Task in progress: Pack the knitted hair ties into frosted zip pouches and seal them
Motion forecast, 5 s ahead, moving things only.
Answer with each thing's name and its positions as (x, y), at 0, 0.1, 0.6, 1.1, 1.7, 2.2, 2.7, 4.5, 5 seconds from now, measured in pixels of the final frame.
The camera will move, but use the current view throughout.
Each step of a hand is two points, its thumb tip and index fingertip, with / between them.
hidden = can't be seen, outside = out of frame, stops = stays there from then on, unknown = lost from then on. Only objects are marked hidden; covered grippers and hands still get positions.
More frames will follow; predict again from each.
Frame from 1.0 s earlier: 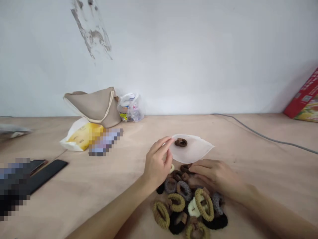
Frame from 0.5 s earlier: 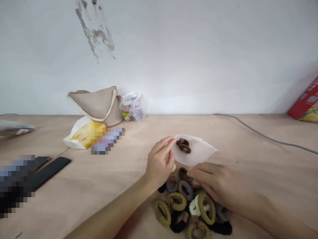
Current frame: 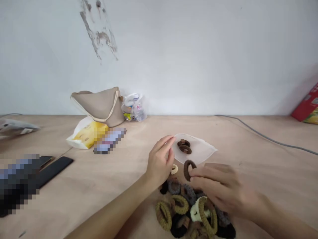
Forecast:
frosted zip pouch: (196, 149) (192, 150) (196, 153) stops
dark brown knitted hair tie: (190, 170) (198, 148) (194, 146) stops
olive knitted hair tie: (208, 216) (208, 216) (205, 215) (204, 191) (189, 154) stops
olive knitted hair tie: (200, 234) (200, 234) (200, 234) (200, 234) (200, 234) (200, 234) (214, 197) (178, 154) (178, 154)
olive knitted hair tie: (164, 216) (164, 216) (164, 216) (164, 216) (164, 216) (164, 216) (164, 216) (155, 218) (189, 146)
left hand: (170, 148)/(178, 139) (171, 149)/(179, 140) (170, 151)/(180, 142) (170, 153)/(182, 143) (172, 155)/(183, 145) (170, 155)/(181, 144) (170, 155)/(181, 145) (170, 152)/(182, 145) (169, 151)/(181, 144)
right hand: (202, 177)/(191, 182) (209, 166)/(197, 166) (215, 228)/(206, 206) (215, 203)/(204, 199) (211, 205)/(200, 200) (212, 211)/(201, 209) (226, 223)/(209, 219) (161, 215)/(161, 223) (201, 191)/(189, 191)

